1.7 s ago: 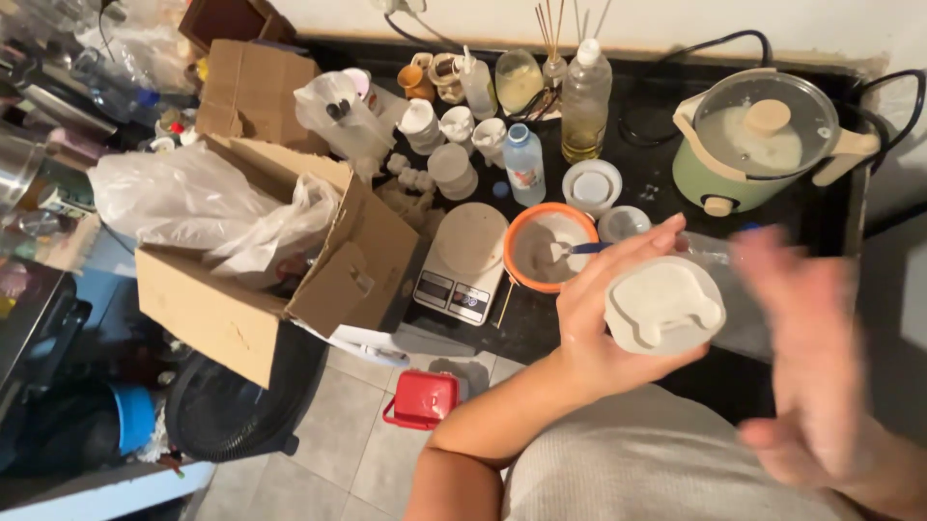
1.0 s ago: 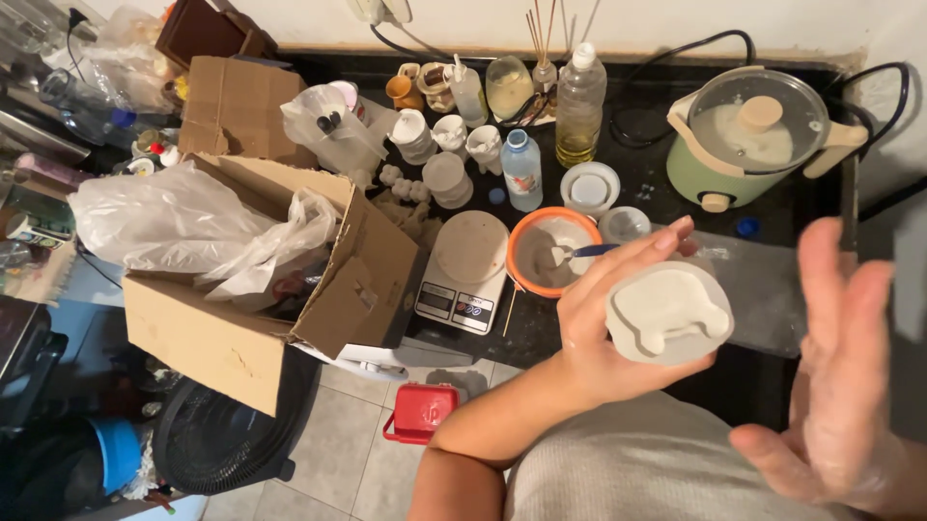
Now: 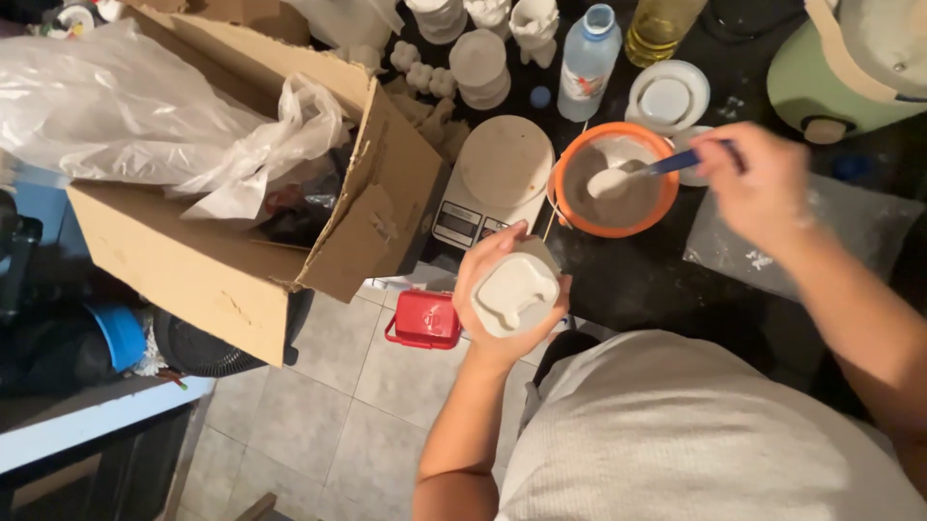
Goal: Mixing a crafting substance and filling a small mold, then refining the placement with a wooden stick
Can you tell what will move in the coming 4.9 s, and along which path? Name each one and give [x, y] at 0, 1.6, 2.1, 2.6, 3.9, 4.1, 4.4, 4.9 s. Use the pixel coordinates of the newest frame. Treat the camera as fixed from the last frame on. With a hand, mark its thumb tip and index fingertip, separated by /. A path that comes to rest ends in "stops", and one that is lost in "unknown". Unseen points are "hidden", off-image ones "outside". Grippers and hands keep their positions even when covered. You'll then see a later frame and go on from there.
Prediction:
white silicone mold: [517, 292] [674, 267] [667, 263] [607, 259] [696, 269] stops
blue-handled spoon: [659, 166] hidden hidden [804, 121] hidden hidden hidden hidden
left hand: [572, 284]/[513, 240] [722, 294]/[694, 214] [714, 285]/[689, 203] [654, 275]/[614, 212] [739, 308]/[699, 200] [735, 305]/[698, 200] [735, 302]/[697, 199] [738, 297]/[703, 195]

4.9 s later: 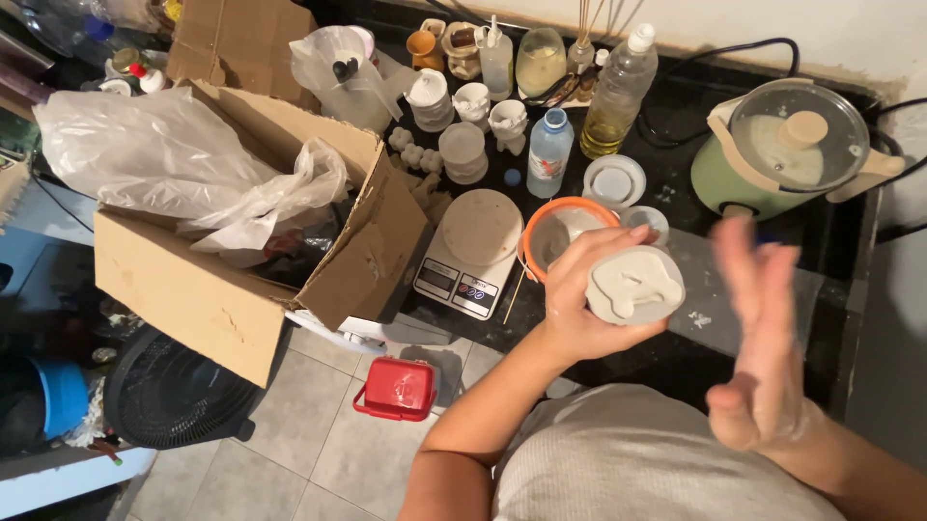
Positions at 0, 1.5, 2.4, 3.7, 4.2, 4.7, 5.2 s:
white silicone mold: [636, 287] [741, 273] [735, 264] [739, 256] [729, 261] [725, 263] [723, 265]
left hand: [670, 315]/[637, 234] [757, 288]/[760, 241] [729, 284]/[738, 235] [726, 276]/[741, 224] [722, 276]/[734, 223] [728, 278]/[731, 229] [734, 276]/[730, 228]
right hand: [710, 400]/[760, 254] [724, 290]/[769, 260] [709, 279]/[758, 248] [710, 276]/[766, 240] [703, 279]/[758, 239] stops

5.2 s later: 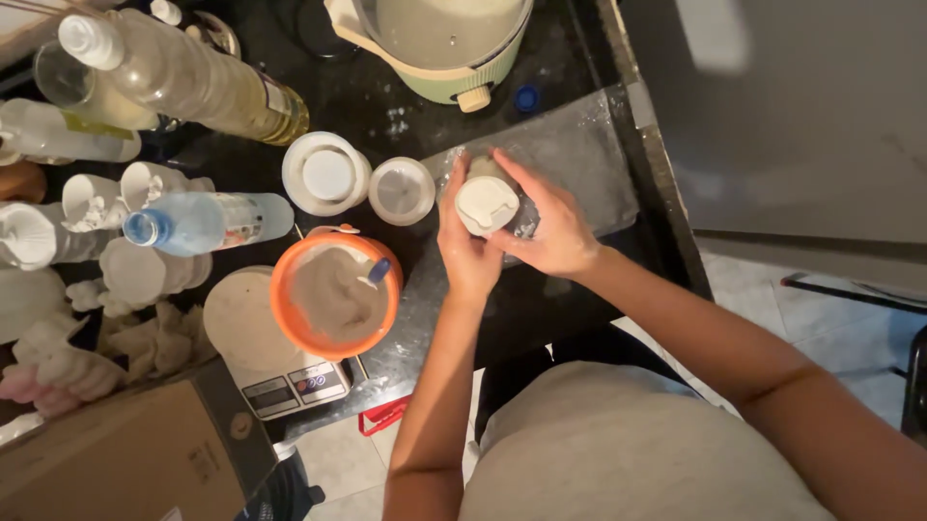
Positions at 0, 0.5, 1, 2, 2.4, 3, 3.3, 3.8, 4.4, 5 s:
left hand: [507, 203]/[459, 162] [510, 201]/[458, 161] [506, 203]/[458, 163] [496, 194]/[443, 159] [498, 197]/[437, 163] [502, 202]/[437, 167] [499, 200]/[434, 167] [497, 204]/[433, 170] [499, 198]/[432, 161] [487, 212]/[438, 168]
right hand: [488, 233]/[498, 155] [488, 228]/[499, 153] [489, 232]/[497, 153] [484, 226]/[481, 148] [487, 234]/[509, 127] [485, 237]/[509, 122] [488, 238]/[498, 127] [487, 233]/[497, 127] [489, 228]/[509, 118] [490, 233]/[505, 128]

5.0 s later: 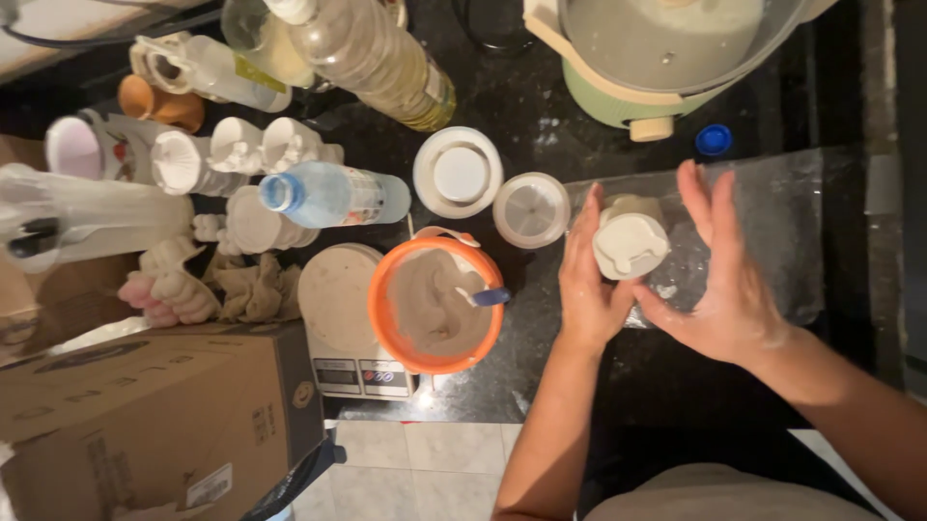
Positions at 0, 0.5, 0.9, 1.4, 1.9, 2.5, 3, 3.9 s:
left hand: [641, 273]/[592, 204] [641, 271]/[591, 201] [642, 266]/[593, 201] [642, 275]/[596, 202] [643, 255]/[594, 200] [658, 274]/[595, 210] [656, 273]/[601, 216] [658, 270]/[620, 233]
right hand: [630, 295]/[704, 181] [632, 296]/[676, 188] [633, 295]/[688, 182] [638, 287]/[677, 192] [643, 275]/[660, 195] [691, 270]/[710, 180] [657, 273]/[668, 193] [648, 277]/[632, 223]

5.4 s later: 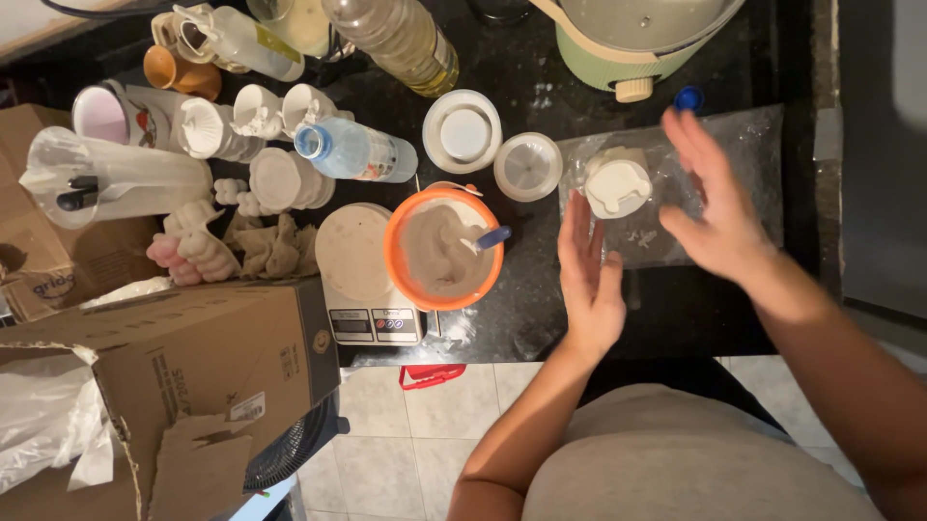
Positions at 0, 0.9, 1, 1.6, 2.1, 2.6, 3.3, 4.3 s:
white silicone mold: [618, 185] [634, 188] [631, 187] [634, 187] [635, 187] [651, 198] [650, 196] [634, 190]
clear plastic sheet: [671, 188] [636, 232] [636, 231] [636, 231] [636, 231] [593, 214] [593, 212] [682, 181]
left hand: [615, 254]/[570, 201] [617, 249]/[600, 182] [619, 242]/[598, 182] [620, 245]/[602, 185] [619, 246]/[602, 184] [626, 231]/[623, 169] [668, 228]/[616, 169] [638, 260]/[597, 207]
right hand: [655, 212]/[676, 116] [654, 228]/[691, 137] [651, 226]/[686, 133] [647, 226]/[674, 134] [651, 224]/[678, 131] [672, 262]/[717, 179] [721, 180]/[675, 134] [651, 220]/[668, 123]

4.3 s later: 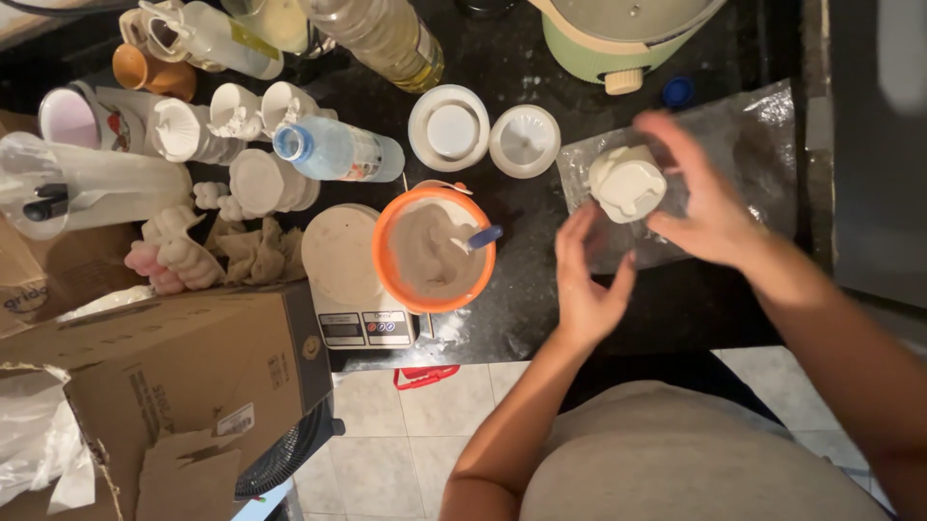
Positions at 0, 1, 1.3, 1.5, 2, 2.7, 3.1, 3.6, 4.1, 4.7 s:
thin wooden stick: [432, 324] [432, 324] [432, 324] [432, 324] [426, 311] [702, 205] [844, 109] [781, 121] [770, 127] [762, 128]
left hand: [634, 258]/[592, 205] [643, 222]/[600, 173] [629, 262]/[571, 208] [621, 250]/[586, 206] [424, 320]/[427, 322] [620, 336]/[620, 336] [687, 338]/[697, 330] [654, 217]/[604, 178] stops
right hand: [646, 217]/[662, 117] [644, 212]/[664, 147] [667, 216]/[696, 149] [650, 216]/[667, 151] [664, 201]/[680, 154] [688, 289]/[662, 251] [803, 166]/[787, 175] [734, 140]/[708, 150] [705, 151]/[687, 161] [706, 151]/[688, 163]

